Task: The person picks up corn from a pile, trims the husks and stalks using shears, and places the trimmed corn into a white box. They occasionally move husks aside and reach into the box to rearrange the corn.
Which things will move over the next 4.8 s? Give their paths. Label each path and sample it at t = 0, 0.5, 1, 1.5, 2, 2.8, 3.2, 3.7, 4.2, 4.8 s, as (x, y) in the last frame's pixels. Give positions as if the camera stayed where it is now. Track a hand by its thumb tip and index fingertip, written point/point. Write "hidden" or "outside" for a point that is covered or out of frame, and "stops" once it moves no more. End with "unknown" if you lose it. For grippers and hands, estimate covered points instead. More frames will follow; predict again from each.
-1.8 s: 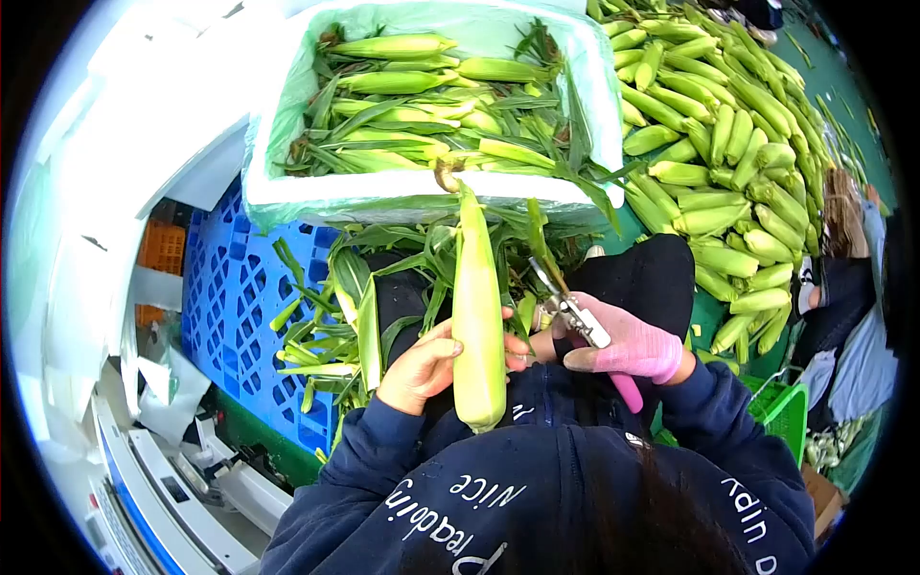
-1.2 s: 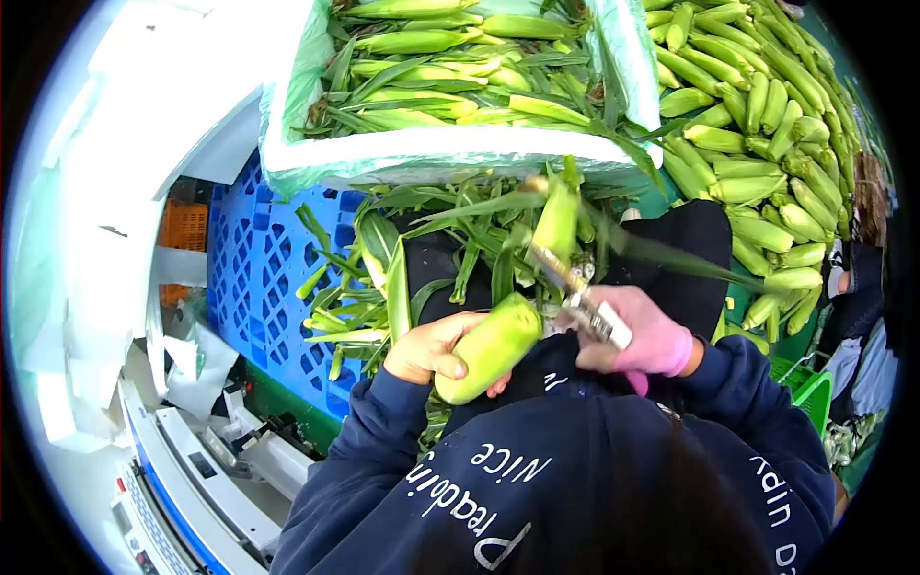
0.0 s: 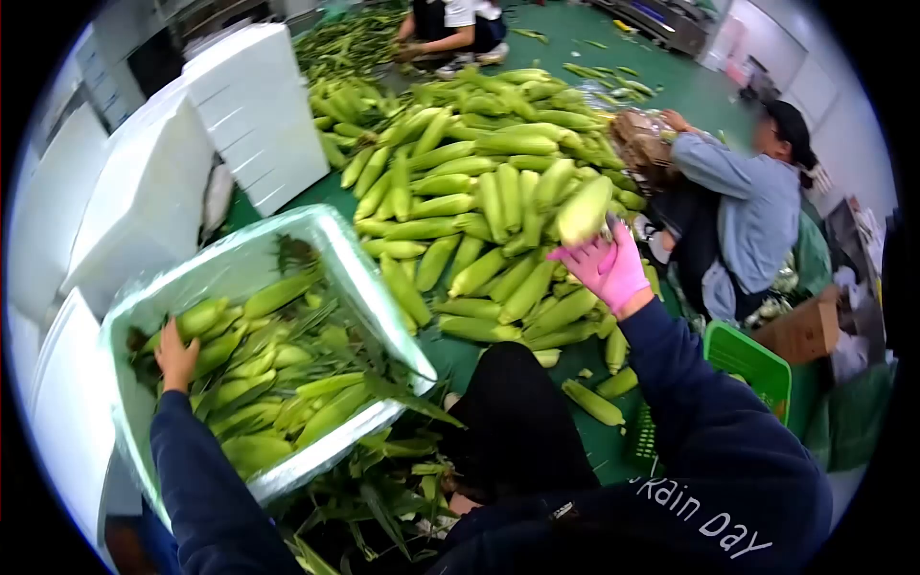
pink-handled shears: (609, 230) (504, 425) (417, 497) (461, 571) (471, 466) (444, 533) (426, 550) (424, 479) (445, 546) (436, 537)
ear of corn: (194, 322) (243, 334) (354, 525) outside outside (396, 559) (355, 564) outside outside outside
left hand: (195, 346)/(171, 318) (250, 354)/(217, 336) (366, 546)/(320, 528) outside/(383, 553) outside outside/(357, 556) (375, 562)/(355, 530) outside/(330, 553) outside/(390, 556) outside/(387, 556)
right hand: (608, 217)/(583, 218) (490, 461)/(473, 425) (432, 538)/(406, 489) outside (482, 478)/(477, 454) (438, 556)/(407, 542) (428, 571)/(402, 543) (432, 484)/(406, 453) (457, 561)/(431, 541) (435, 552)/(424, 545)

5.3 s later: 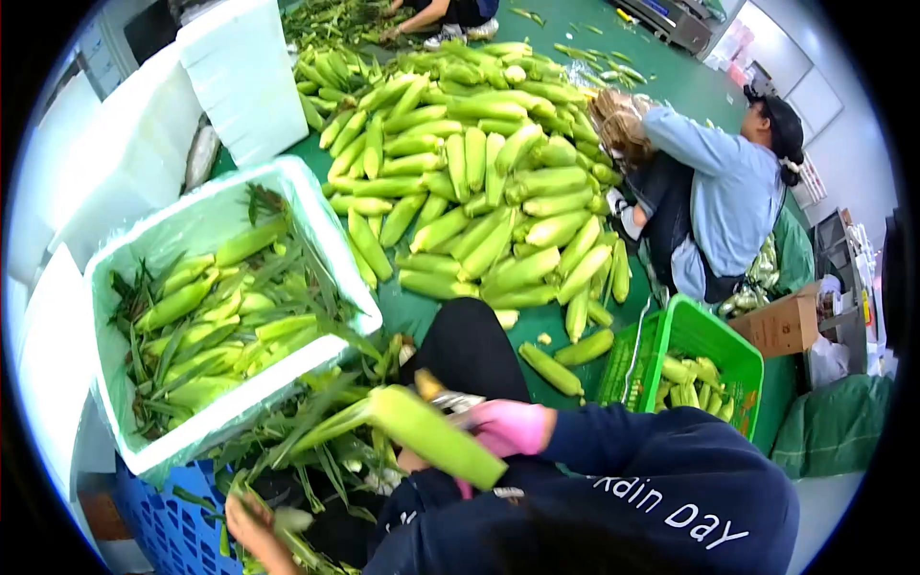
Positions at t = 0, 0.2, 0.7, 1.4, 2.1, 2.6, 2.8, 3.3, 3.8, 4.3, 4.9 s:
pink-handled shears: (457, 405) (448, 372) (431, 303) (371, 374) (372, 414) (329, 500) (368, 455) (356, 429) (366, 465) (363, 482) (360, 479)
ear of corn: (436, 436) (525, 247) hidden hidden hidden hidden hidden hidden hidden hidden hidden
ear of corn: (175, 305) (175, 305) (175, 305) (204, 281) (254, 485) (268, 485) (290, 482) (278, 511) (326, 476) (325, 512) (305, 525)
left hand: (231, 494)/(244, 494) (220, 551)/(208, 546) (151, 321)/(174, 305) (204, 332)/(168, 303) (223, 494)/(267, 463) (234, 496)/(269, 466) (253, 494)/(294, 474) (258, 542)/(246, 507) (245, 515)/(205, 508) (337, 539)/(325, 501) (285, 543)/(320, 506)
right hand: (459, 426)/(430, 441) (546, 245)/(522, 245) (438, 280)/(422, 301) (365, 418)/(343, 363) (364, 436)/(352, 426) (326, 521)/(313, 484) (357, 495)/(335, 455) (342, 458)/(333, 432) (356, 499)/(342, 468) (380, 518)/(344, 489) (377, 520)/(340, 487)

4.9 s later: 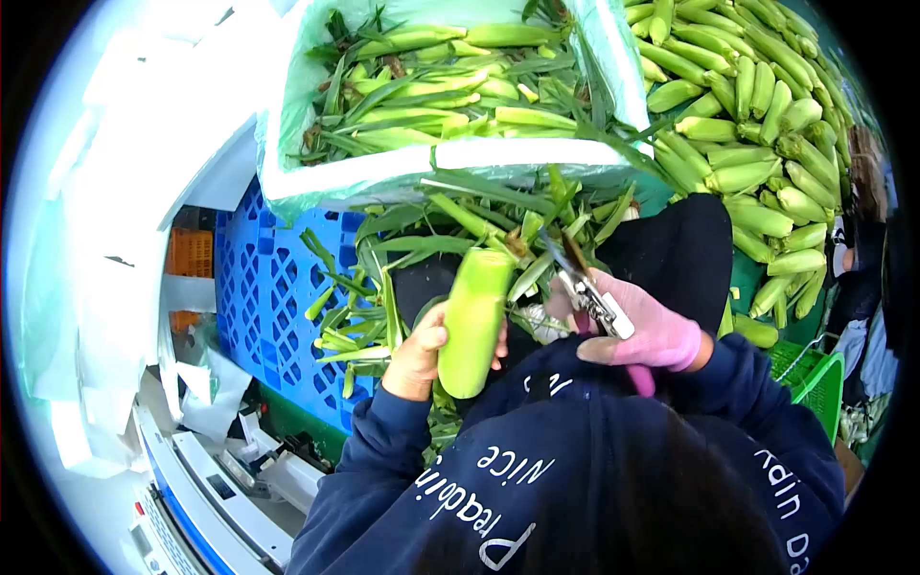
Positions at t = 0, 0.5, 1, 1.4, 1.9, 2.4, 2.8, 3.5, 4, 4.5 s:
pink-handled shears: (592, 299) (778, 196) (696, 156) (653, 158) (677, 216) (587, 287) (553, 292) (574, 298) (586, 276) (730, 258)
ear of corn: (473, 322) (749, 164) hidden hidden hidden hidden hidden hidden hidden hidden
ear of corn: hidden hidden (450, 91) (506, 73) (457, 234) (536, 326) (489, 263) (479, 308) (495, 325) (693, 239)
left hand: (440, 332)/(498, 308) (435, 51)/(432, 54) (431, 112)/(409, 90) (481, 163)/(442, 98) (471, 322)/(477, 243) (492, 362)/(479, 303) (496, 260)/(484, 238) (491, 329)/(512, 290) (494, 343)/(529, 319) (385, 22)/(413, 4)
right hand: (580, 355)/(556, 297) (777, 188)/(750, 165) (719, 176)/(657, 147) (631, 219)/(623, 139) (665, 239)/(639, 234) (613, 294)/(526, 300) (544, 329)/(525, 278) (578, 341)/(551, 280) (578, 329)/(561, 301) (721, 267)/(687, 249)

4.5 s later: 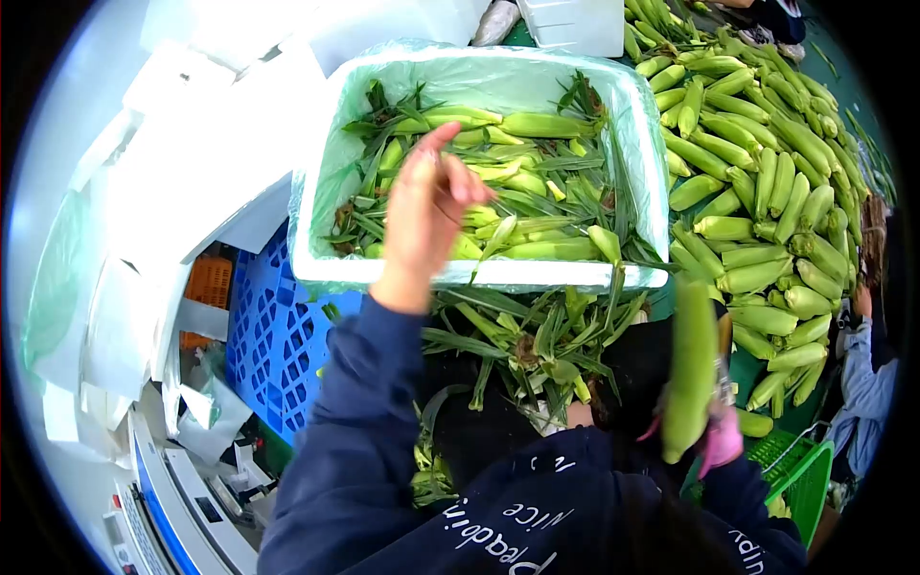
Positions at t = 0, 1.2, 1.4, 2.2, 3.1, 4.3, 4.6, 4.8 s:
pink-handled shears: (722, 385) (632, 378) (625, 384) (577, 431) (635, 373) (574, 403) (575, 411) (596, 402)
ear of corn: hidden (528, 356) (550, 370) (447, 391) (595, 383) (498, 409) (492, 432) (490, 421)
left hand: (428, 151)/(457, 124) (536, 357)/(548, 307) (563, 412)/(548, 355) (396, 347)/(469, 352) (371, 357)/(383, 354) (505, 406)/(510, 366) (495, 433)/(511, 388) (503, 456)/(489, 388)
right hand: (711, 397)/(685, 372) (615, 424)/(616, 350) (615, 426)/(620, 372) (595, 468)/(545, 442) (634, 396)/(575, 363) (562, 445)/(558, 409) (575, 453)/(574, 436) (571, 447)/(561, 406)

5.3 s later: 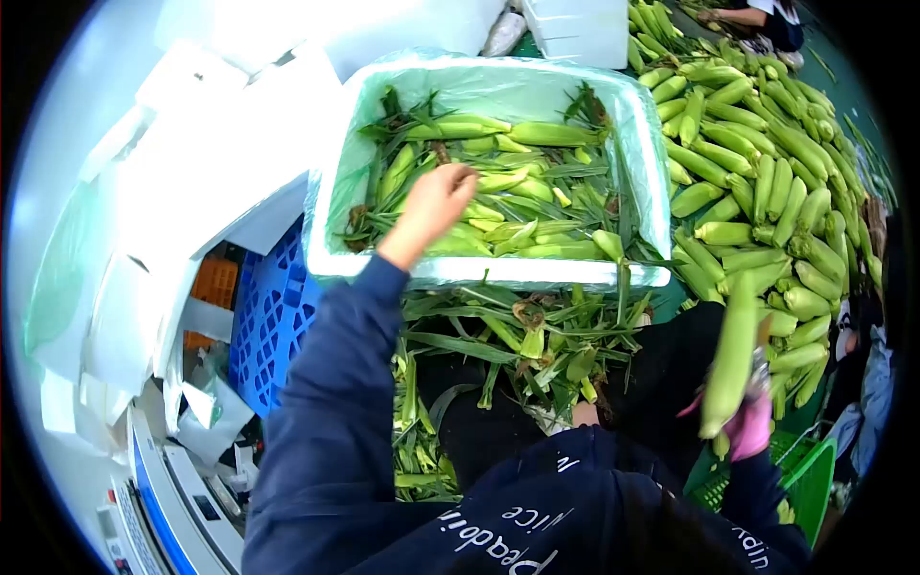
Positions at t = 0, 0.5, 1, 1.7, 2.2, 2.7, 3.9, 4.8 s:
pink-handled shears: (758, 371) (725, 378) (655, 430) (632, 402) (615, 406) (591, 417) (655, 352) (682, 359)
ear of corn: (448, 244) (448, 238) (469, 243) (511, 377) (537, 395) (525, 399) (590, 391) (643, 346)
left hand: (475, 180)/(474, 175) (455, 237)/(430, 213) (467, 262)/(460, 235) (515, 375)/(518, 342) (531, 434)/(542, 383) (485, 404)/(536, 353) (560, 421)/(572, 363) (447, 368)/(445, 345)
right hand: (749, 373)/(737, 353) (736, 380)/(701, 371) (644, 470)/(626, 435) (613, 447)/(606, 396) (616, 429)/(618, 394) (573, 457)/(561, 436) (648, 378)/(625, 376) (653, 404)/(641, 341)

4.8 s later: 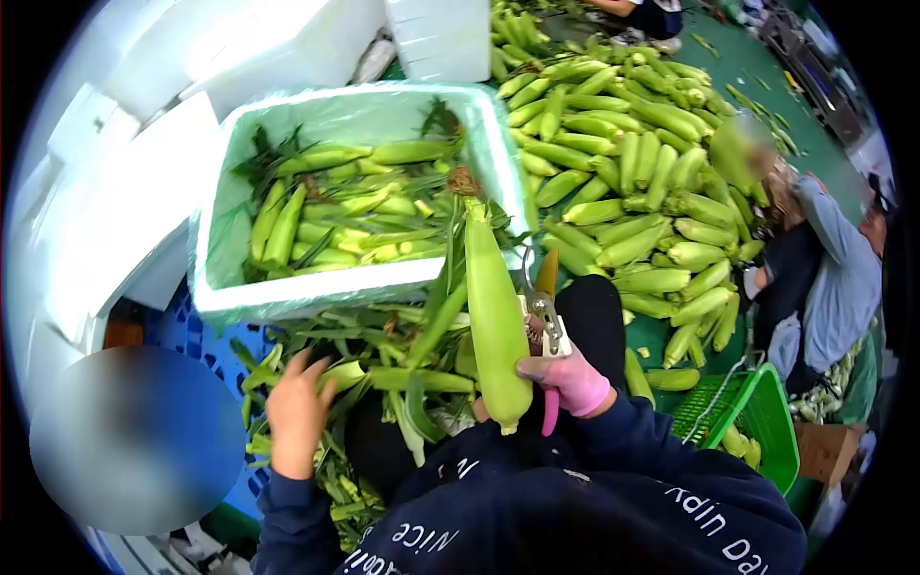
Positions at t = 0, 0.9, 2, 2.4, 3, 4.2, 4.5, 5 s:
pink-handled shears: (543, 321) (501, 384) (565, 351) (662, 287) (767, 326) (709, 478) (713, 474) (717, 474)
ear of corn: (496, 316) (421, 429) (478, 399) (569, 327) hidden hidden hidden hidden
heap of corn husk trimmings: (388, 367) (388, 367) (388, 367) (388, 367) (429, 347) (367, 376) (352, 356) (305, 409)
left hand: (329, 380)/(323, 359) (416, 373)/(451, 399) (490, 469)/(435, 343) (548, 391)/(516, 334) (423, 377)/(422, 350) (374, 374)/(364, 360) (517, 334)/(512, 313) (392, 413)/(370, 405)
right hand: (522, 368)/(499, 315) (507, 413)/(502, 401) (523, 390)/(505, 358) (634, 306)/(625, 278) (766, 340)/(789, 315) (696, 471)/(711, 461) stops

